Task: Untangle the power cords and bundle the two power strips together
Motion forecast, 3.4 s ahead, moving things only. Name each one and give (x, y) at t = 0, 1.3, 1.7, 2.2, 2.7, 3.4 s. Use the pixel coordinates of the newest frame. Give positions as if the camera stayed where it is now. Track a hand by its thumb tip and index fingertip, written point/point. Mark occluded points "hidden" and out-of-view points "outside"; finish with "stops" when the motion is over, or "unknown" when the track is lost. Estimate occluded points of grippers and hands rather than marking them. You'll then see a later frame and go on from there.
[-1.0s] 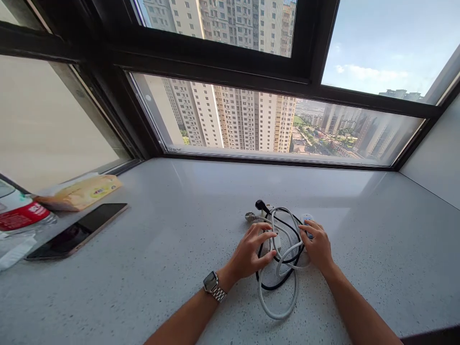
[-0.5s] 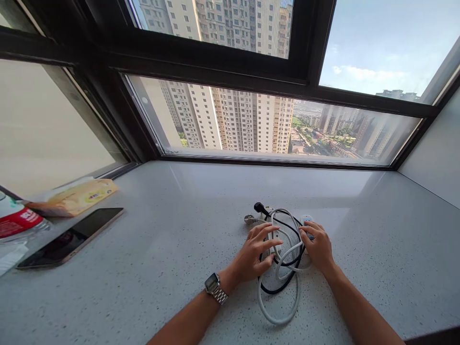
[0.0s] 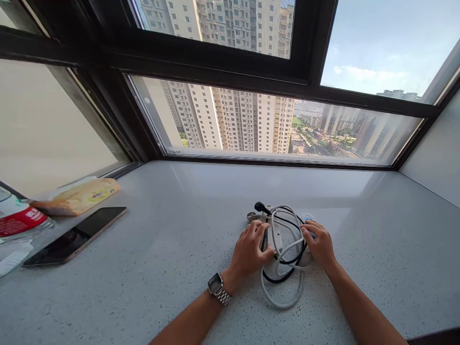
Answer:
two power strips with tangled black and white cords: (284, 246) (281, 249) (279, 247) (283, 241) (269, 219) (186, 179)
left hand: (268, 245)/(271, 227) (283, 260)/(276, 218) (263, 230)/(260, 209) (305, 277)/(301, 232) (282, 237)/(284, 221) (258, 219)/(257, 223)
right hand: (303, 228)/(299, 226) (291, 241)/(291, 224) (293, 240)/(300, 220) (305, 233)/(303, 222) (318, 223)/(311, 220) (300, 229)/(307, 245)

